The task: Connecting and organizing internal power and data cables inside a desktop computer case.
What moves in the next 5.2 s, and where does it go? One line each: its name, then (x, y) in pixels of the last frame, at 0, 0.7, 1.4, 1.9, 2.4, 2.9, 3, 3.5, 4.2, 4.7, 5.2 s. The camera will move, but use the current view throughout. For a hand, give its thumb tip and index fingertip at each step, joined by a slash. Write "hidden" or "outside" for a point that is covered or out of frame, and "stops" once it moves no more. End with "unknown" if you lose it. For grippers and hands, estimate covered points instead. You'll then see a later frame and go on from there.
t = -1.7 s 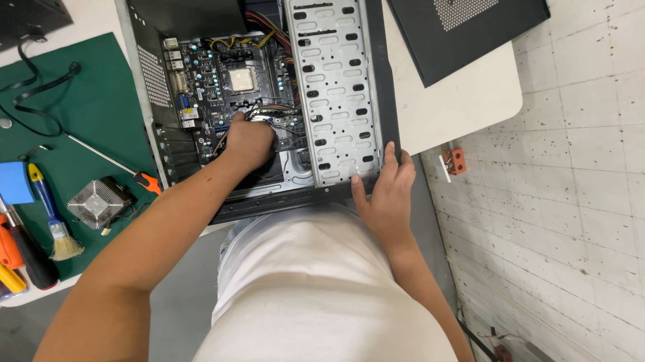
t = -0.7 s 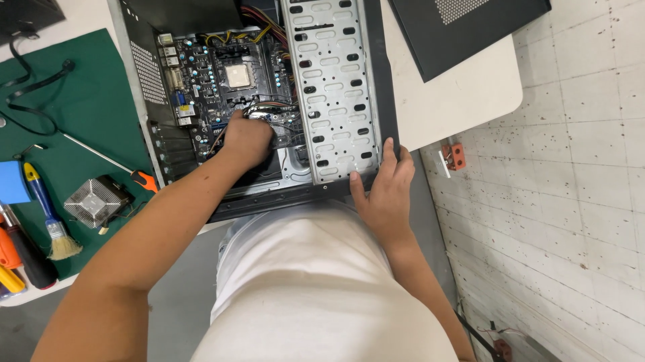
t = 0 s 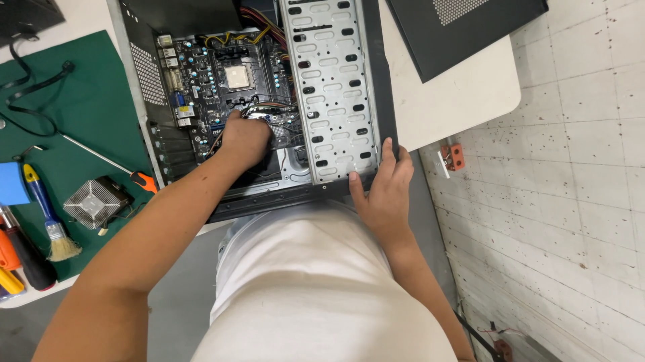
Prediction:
thin black connector wire: (285, 126) (285, 126) (286, 125) (287, 125) (289, 125) (288, 126) (288, 126) (287, 127) (279, 129) (283, 131) (279, 139)
left hand: (258, 138)/(258, 138) (259, 139)/(258, 139) (261, 139)/(262, 140) (264, 140)/(269, 142) (266, 141)/(272, 146) (261, 141)/(268, 142) (265, 145)/(271, 146) (268, 140)/(270, 137) (245, 137)/(255, 142) (267, 154)/(270, 155) (263, 177)/(271, 158)

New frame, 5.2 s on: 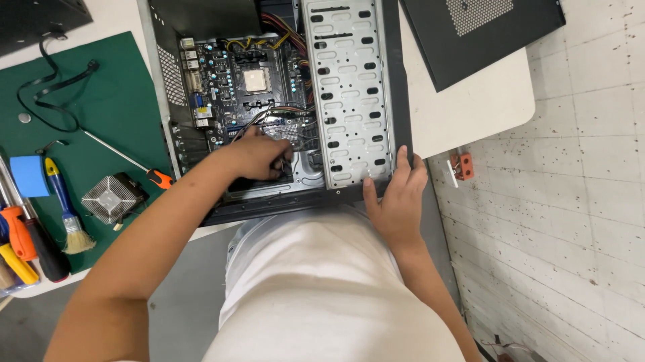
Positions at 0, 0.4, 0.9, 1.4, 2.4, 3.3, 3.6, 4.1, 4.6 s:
left hand: (275, 178)/(284, 159) (279, 154)/(288, 152) (272, 136)/(278, 132) (287, 151)/(287, 144) (281, 148)/(280, 145) (283, 156)/(278, 157) (283, 144)/(280, 147) (276, 139)/(280, 136) (285, 146)/(293, 140)

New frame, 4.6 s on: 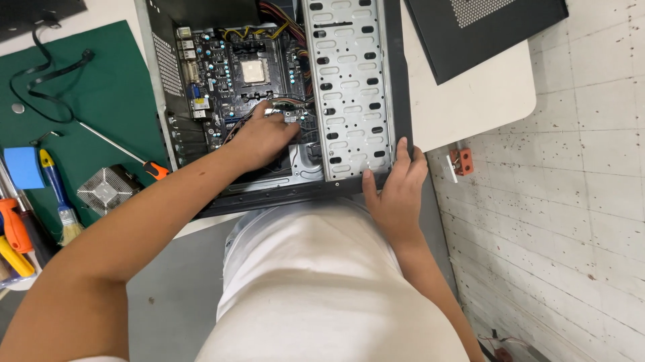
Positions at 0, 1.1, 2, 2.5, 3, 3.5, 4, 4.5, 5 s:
thin black connector wire: (297, 128) (303, 128) (300, 127) (302, 129) (290, 132) (283, 129) (287, 130) (279, 127) (275, 131)
left hand: (283, 138)/(291, 132) (290, 140)/(292, 142) (289, 131)/(289, 135) (295, 134)/(292, 139) (271, 140)/(279, 139) (277, 158)/(277, 163) (285, 167)/(284, 162) (270, 134)/(271, 142) (294, 162)/(298, 166)

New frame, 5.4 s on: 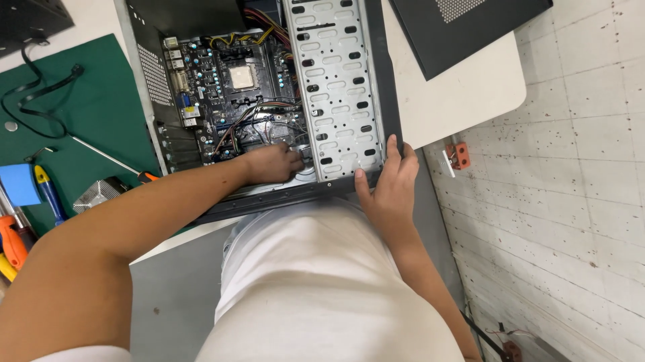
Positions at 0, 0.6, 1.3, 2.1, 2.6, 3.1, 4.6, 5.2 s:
orange and white twisted wire: (301, 161) (272, 171) (302, 143) (282, 174) (285, 161) (288, 97) stops
left hand: (287, 167)/(288, 170) (282, 157)/(286, 155) (302, 136)/(309, 133) (267, 183)/(272, 176) (261, 164)/(260, 163) (188, 146)/(175, 129) (184, 147)/(164, 135) (188, 146)/(168, 135)
right hand: (360, 171)/(394, 139) (357, 170)/(391, 137) (278, 185)/(267, 171) (288, 180)/(280, 179) (280, 163)/(274, 152) (269, 151)/(267, 146) (280, 134)/(279, 130) (275, 133)/(274, 129)

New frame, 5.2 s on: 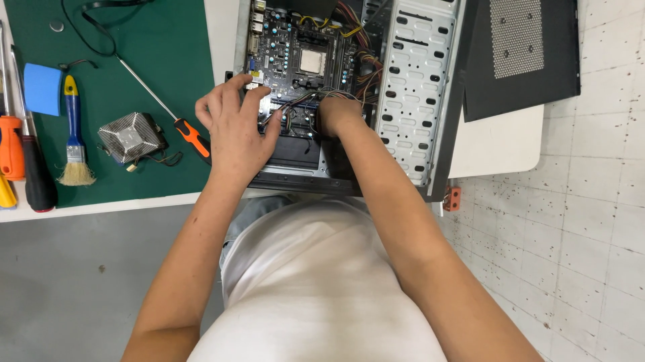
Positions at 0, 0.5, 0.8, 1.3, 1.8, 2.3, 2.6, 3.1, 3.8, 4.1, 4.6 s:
thin black connector wire: (299, 139) (299, 139) (299, 139) (299, 139) (299, 139) (299, 139) (299, 139) (299, 139) (315, 127) (333, 132) (357, 130)
orange and white twisted wire: (351, 97) (352, 97) (352, 96) (355, 94) (357, 96) (361, 99) (359, 99) (363, 95) (396, 99) stops
left hand: (277, 110)/(267, 93) (277, 110)/(269, 95) (277, 110)/(269, 96) (279, 110)/(270, 97) (279, 110)/(270, 98) (279, 114)/(272, 101) (280, 115)/(273, 101) (283, 115)/(278, 103) (301, 134)/(296, 134) (325, 136)/(314, 140) (360, 136)/(355, 146)
right hand: (331, 125)/(329, 121) (332, 125)/(330, 122) (330, 124)/(330, 119) (335, 120)/(334, 116) (332, 120)/(330, 120) (328, 117)/(325, 119) (327, 122)/(323, 123) (327, 129)/(326, 126) (394, 126)/(398, 106) (392, 127)/(395, 109) (358, 159)/(354, 152)

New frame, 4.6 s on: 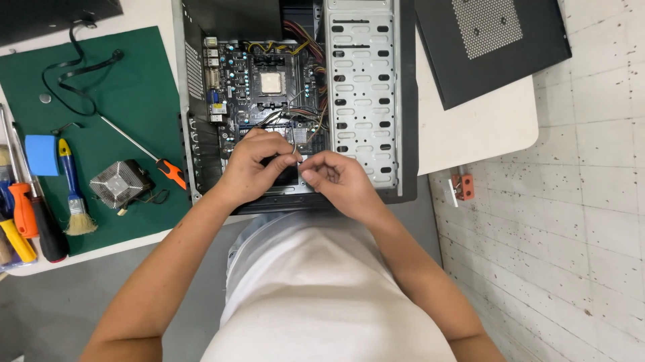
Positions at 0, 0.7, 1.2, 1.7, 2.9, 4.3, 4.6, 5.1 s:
thin black connector wire: (295, 147) (308, 157) (310, 140) (306, 134) (315, 135) (313, 136) stops
left hand: (298, 153)/(297, 163) (302, 158)/(302, 155) (295, 151)/(296, 147) (292, 150)/(291, 154) (300, 132)/(293, 142) (299, 151)/(297, 158) (297, 151)/(299, 159) (297, 152)/(302, 155)
right hand: (306, 174)/(303, 168) (315, 165)/(315, 162) (343, 161)/(337, 152) stops

